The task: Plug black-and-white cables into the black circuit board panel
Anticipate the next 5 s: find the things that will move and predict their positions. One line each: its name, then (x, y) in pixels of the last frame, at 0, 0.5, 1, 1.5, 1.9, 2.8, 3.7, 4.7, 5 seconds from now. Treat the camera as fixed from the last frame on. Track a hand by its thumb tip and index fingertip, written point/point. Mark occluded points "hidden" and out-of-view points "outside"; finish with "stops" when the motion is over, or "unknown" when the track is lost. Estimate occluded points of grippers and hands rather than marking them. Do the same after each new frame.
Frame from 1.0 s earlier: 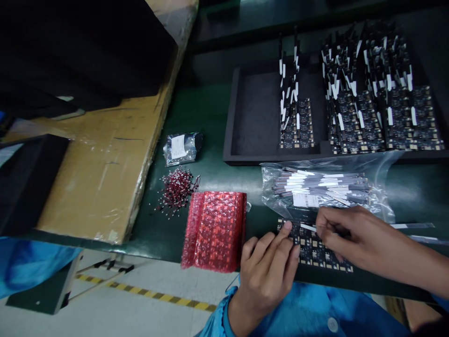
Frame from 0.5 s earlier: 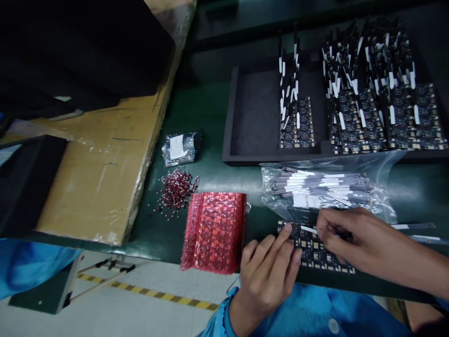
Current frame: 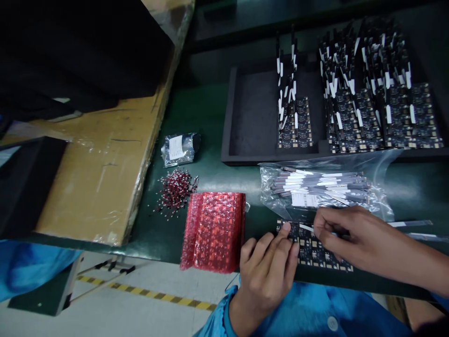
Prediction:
left hand: (296, 247)/(293, 243) (295, 258)/(290, 252) (294, 253)/(293, 243) (295, 251)/(292, 239) (295, 252)/(292, 241) (295, 252)/(294, 243) (294, 251)/(293, 242) (309, 256)/(302, 246) (304, 255)/(294, 237)

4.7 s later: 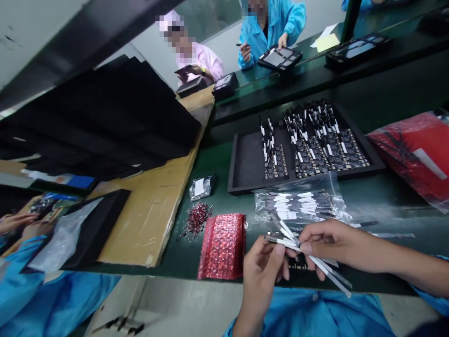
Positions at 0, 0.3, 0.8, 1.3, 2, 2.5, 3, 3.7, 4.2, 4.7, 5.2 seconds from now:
bunch of black-and-white cables: (309, 253) (307, 250) (302, 249) (300, 249) (301, 245) (303, 243) (302, 246) (303, 248) (303, 249) (302, 245) (301, 245)
left hand: (281, 248)/(283, 248) (278, 248)/(277, 241) (280, 247)/(280, 249) (282, 243)/(285, 248) (276, 244)/(283, 257) (274, 248)/(276, 243) (283, 252)/(283, 248) (281, 246)/(281, 253) (281, 247)/(285, 254) (288, 253)/(289, 259) (286, 250)/(291, 260)
right hand: (299, 261)/(302, 261) (296, 258)/(304, 264) (295, 259)/(307, 265) (295, 261)/(309, 268) (294, 246)/(312, 261) (294, 242)/(310, 259) (294, 251)/(311, 262) (300, 268)/(310, 266) (295, 256)/(310, 268) (295, 253)/(311, 262) (294, 255)/(305, 262)

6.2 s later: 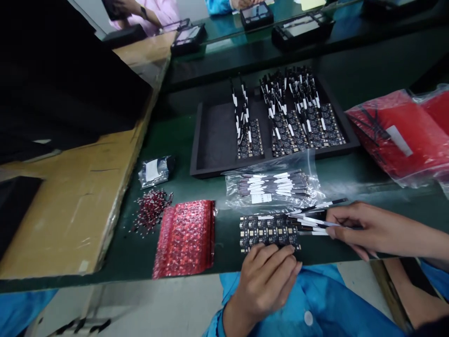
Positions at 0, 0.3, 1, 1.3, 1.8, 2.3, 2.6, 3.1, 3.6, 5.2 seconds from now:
bunch of black-and-white cables: (328, 225) (327, 226) (326, 227) (326, 227) (325, 226) (327, 222) (330, 212) (338, 206) hidden (315, 226)
black-and-white flat cable: hidden hidden (330, 231) (330, 231) (330, 229) (329, 226) (317, 229) stops
left hand: (298, 266)/(296, 261) (301, 269)/(299, 262) (305, 267)/(303, 257) (306, 266)/(305, 252) (306, 263)/(304, 250) (310, 264)/(306, 251) (307, 270)/(302, 252) (317, 270)/(305, 249) (299, 272)/(295, 257) (298, 261)/(296, 250)
right hand: (320, 237)/(337, 243) (321, 240)/(337, 244) (321, 239)/(338, 244) (321, 240)/(337, 244) (321, 241)/(337, 244) (321, 232)/(335, 243) (323, 222)/(331, 231) (332, 214)/(334, 222) unknown

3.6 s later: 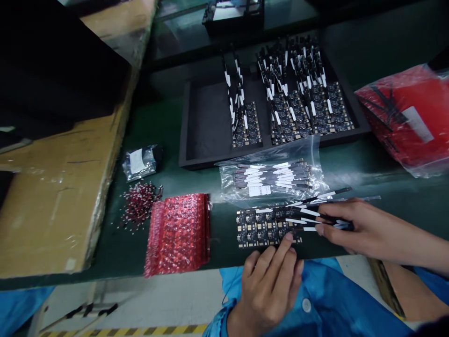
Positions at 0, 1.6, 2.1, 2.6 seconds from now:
bunch of black-and-white cables: hidden (317, 219) (336, 184) hidden
left hand: (300, 266)/(296, 252) (300, 256)/(298, 245) (302, 260)/(296, 245) (286, 267)/(281, 254)

